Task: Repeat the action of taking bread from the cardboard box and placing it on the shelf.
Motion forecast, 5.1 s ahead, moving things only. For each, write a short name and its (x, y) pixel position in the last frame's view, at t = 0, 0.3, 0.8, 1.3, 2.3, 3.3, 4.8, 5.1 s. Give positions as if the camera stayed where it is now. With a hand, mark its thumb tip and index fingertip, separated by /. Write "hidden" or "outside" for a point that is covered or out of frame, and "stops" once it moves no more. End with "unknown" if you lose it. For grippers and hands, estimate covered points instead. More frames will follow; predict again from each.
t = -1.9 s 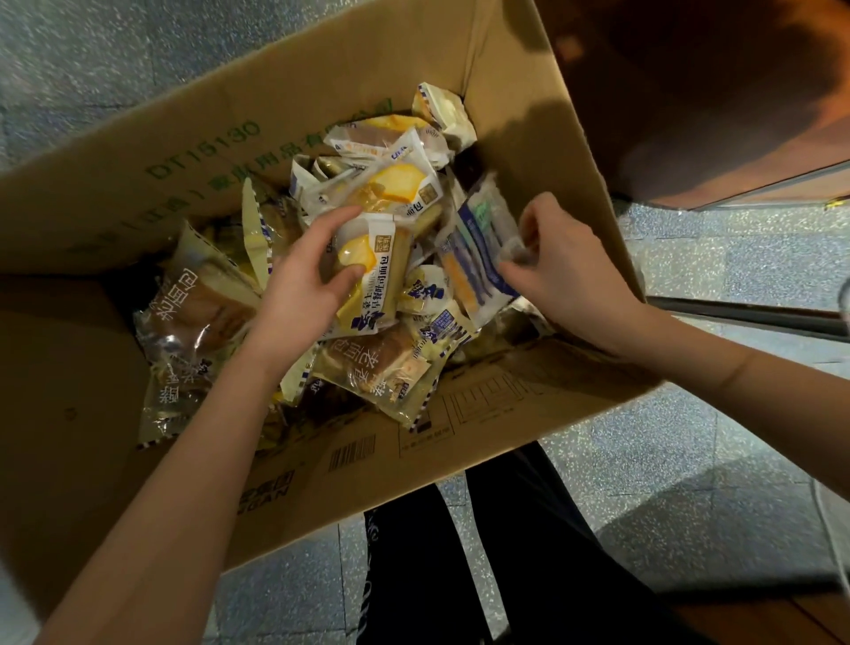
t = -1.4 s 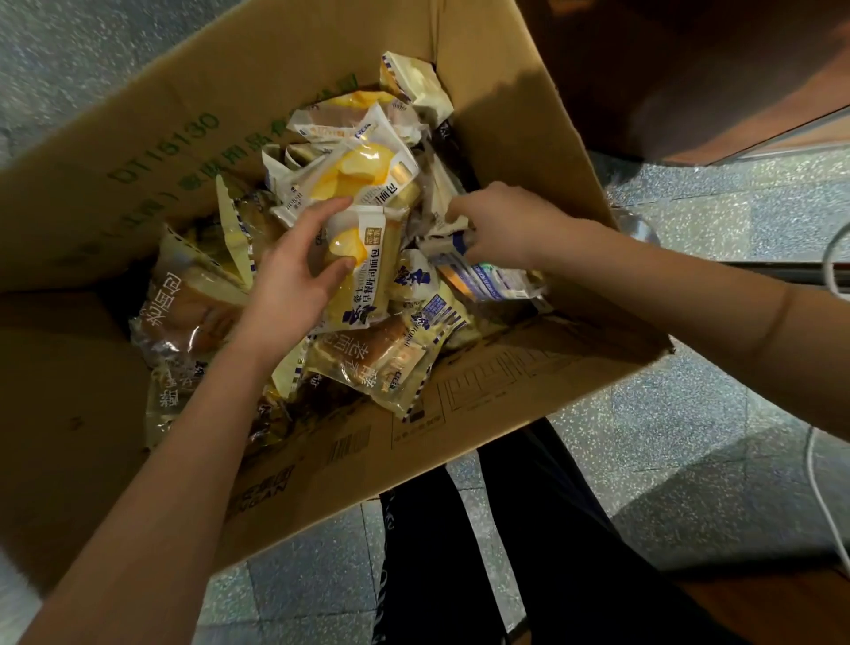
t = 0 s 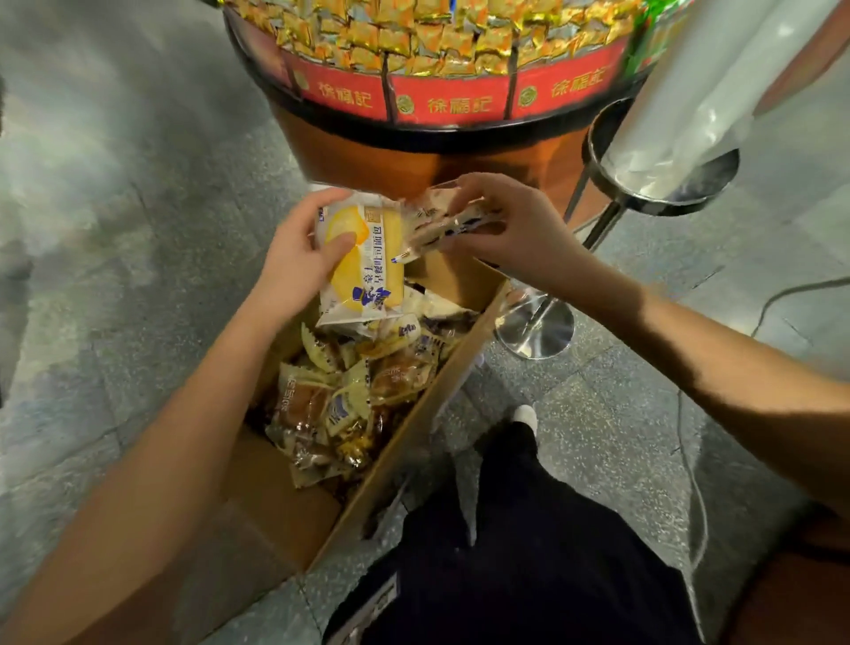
yellow and white toast packet: (360, 259) (465, 242) outside outside hidden outside outside outside
beige bread packet: (441, 223) (585, 242) outside hidden hidden outside outside outside
left hand: (351, 238)/(349, 196) (467, 217)/(467, 173) outside unknown
right hand: (437, 240)/(447, 212) (584, 239)/(599, 239) outside unknown

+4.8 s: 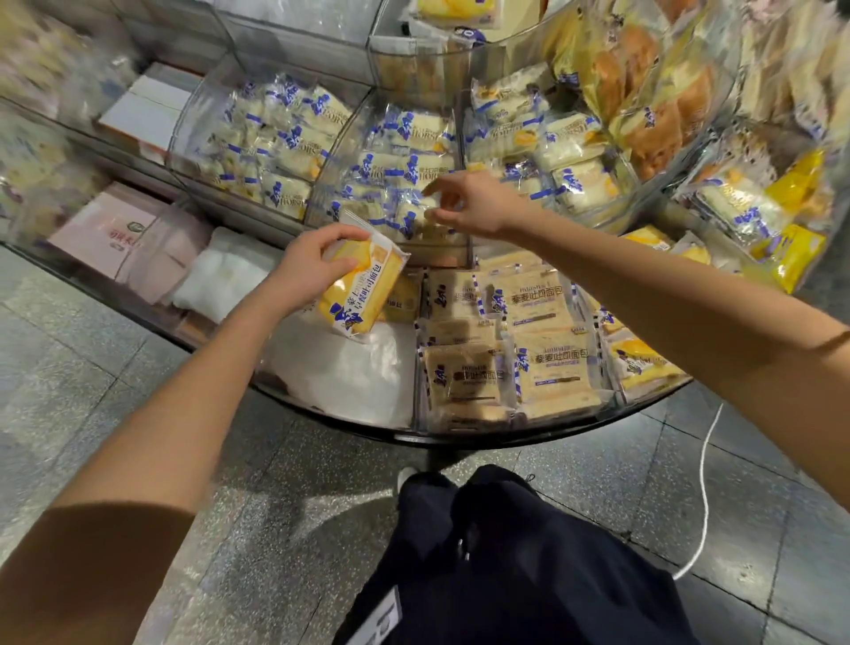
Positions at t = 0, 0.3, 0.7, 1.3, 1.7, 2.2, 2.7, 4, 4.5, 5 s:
yellow and white toast packet: (361, 279) (301, 269) (249, 277) (302, 294) (362, 312) (377, 310) (357, 312) hidden hidden hidden
left hand: (359, 263)/(373, 238) (320, 260)/(335, 236) (291, 268)/(314, 263) (341, 295)/(365, 299) (387, 307)/(410, 307) (385, 336)/(415, 296) (445, 291)/(479, 261) outside outside unknown
right hand: (431, 215)/(430, 197) (391, 250)/(390, 223) (386, 298)/(396, 250) (373, 329)/(390, 286) (420, 334)/(429, 288) (439, 334)/(444, 288) (478, 347)/(494, 294) outside outside unknown

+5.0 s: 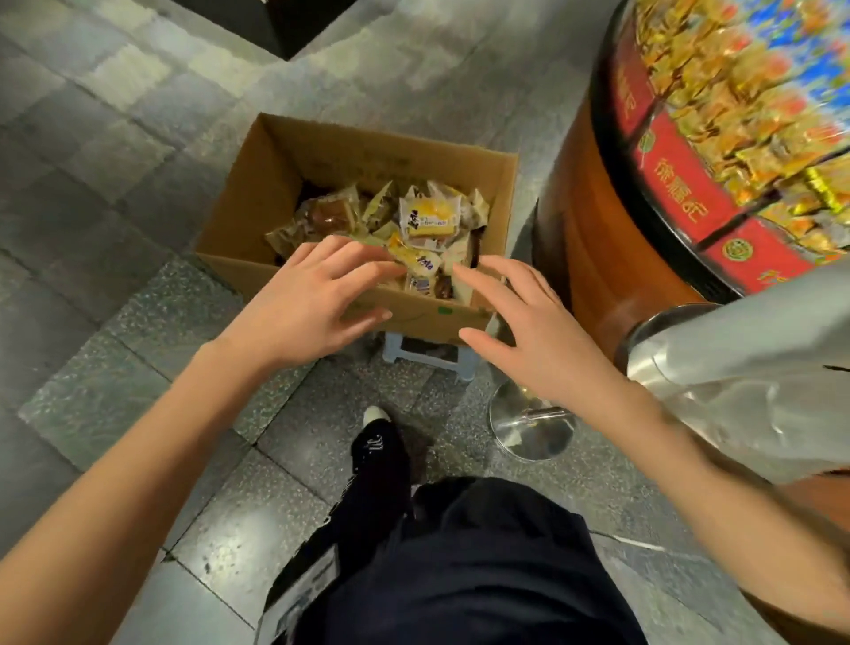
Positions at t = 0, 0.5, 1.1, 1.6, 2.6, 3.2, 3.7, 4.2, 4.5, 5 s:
yellow and white toast packet: (430, 217) (430, 217) (430, 217) (427, 217) (463, 220) (466, 218) (464, 175) (404, 132) (349, 108) (196, 182)
yellow and white toast packet: hidden hidden hidden hidden (428, 225) (428, 222) (404, 173) (319, 108) (253, 113) (64, 269)
left hand: (388, 316)/(396, 270) (392, 190)/(405, 171) (381, 178)/(394, 165) (391, 197)/(401, 186) (424, 213)/(426, 199) (434, 224)/(434, 209) (404, 180)/(413, 166) (320, 117)/(333, 97) (262, 122)/(269, 95) (86, 269)/(66, 219)
right hand: (462, 328)/(453, 265) (472, 208)/(479, 169) (440, 173)/(436, 139) (439, 225)/(423, 190) (462, 230)/(449, 204) (462, 225)/(457, 206) (460, 188)/(452, 165) (403, 141)/(390, 121) (354, 124)/(316, 91) (223, 189)/(160, 174)

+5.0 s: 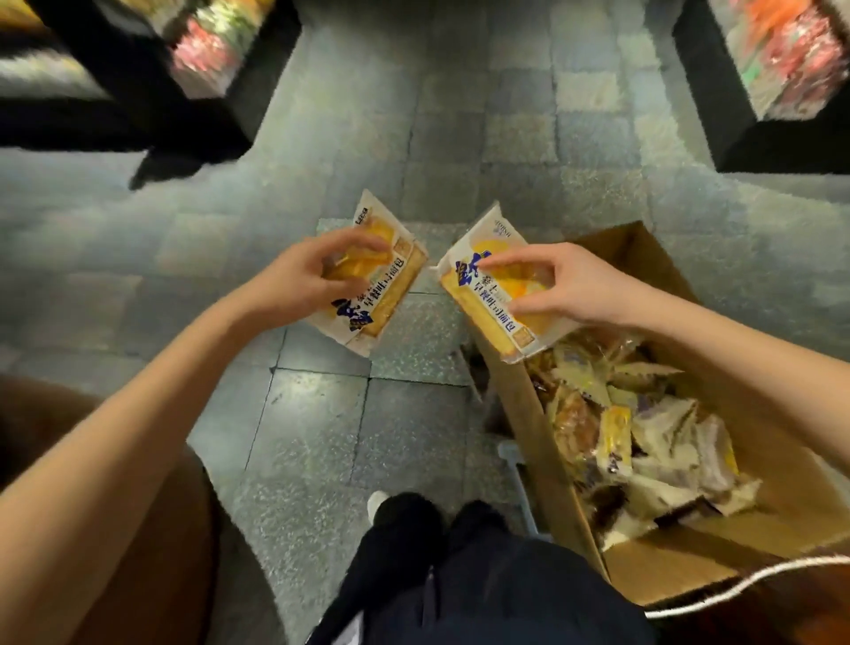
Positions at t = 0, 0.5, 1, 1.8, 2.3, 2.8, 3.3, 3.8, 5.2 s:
yellow and white toast packet: (505, 286) (81, 379) outside outside outside outside outside outside outside
yellow and white toast packet: (368, 275) outside outside outside outside outside outside outside outside
left hand: (378, 285)/(403, 248) outside outside outside outside outside outside outside outside
right hand: (515, 313)/(487, 270) (134, 379)/(56, 357) outside outside outside outside outside outside outside

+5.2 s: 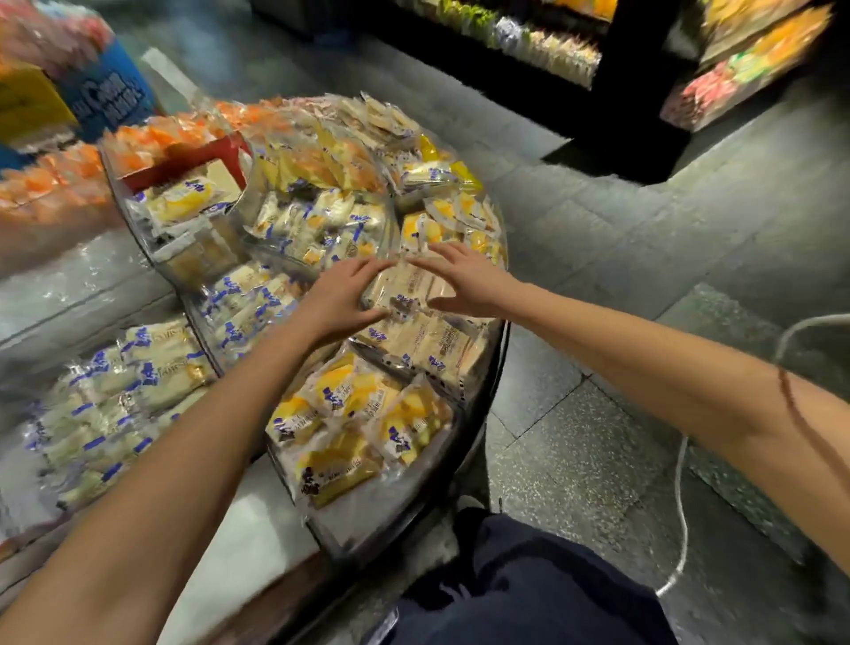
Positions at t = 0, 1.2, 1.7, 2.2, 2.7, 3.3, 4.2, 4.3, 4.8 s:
left hand: (383, 313)/(384, 260) outside outside outside outside outside outside outside outside
right hand: (424, 303)/(405, 254) outside outside outside outside outside outside outside outside

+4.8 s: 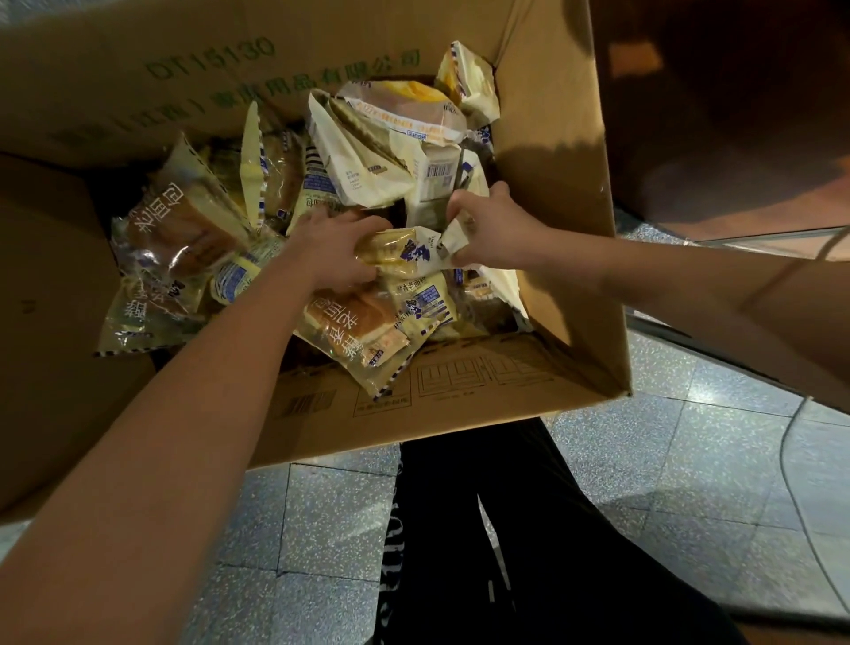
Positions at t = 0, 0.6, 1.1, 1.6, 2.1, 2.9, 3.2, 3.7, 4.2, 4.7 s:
narrow yellow cake packet: (402, 251) (386, 251) (321, 175) outside hidden hidden outside outside outside outside
narrow yellow cake packet: (465, 206) (470, 206) (461, 171) outside hidden hidden outside outside outside outside
left hand: (377, 270)/(387, 217) (364, 276)/(368, 224) (323, 250)/(308, 193) outside unknown
right hand: (454, 259)/(449, 214) (434, 254)/(455, 214) (414, 188)/(445, 169) outside unknown

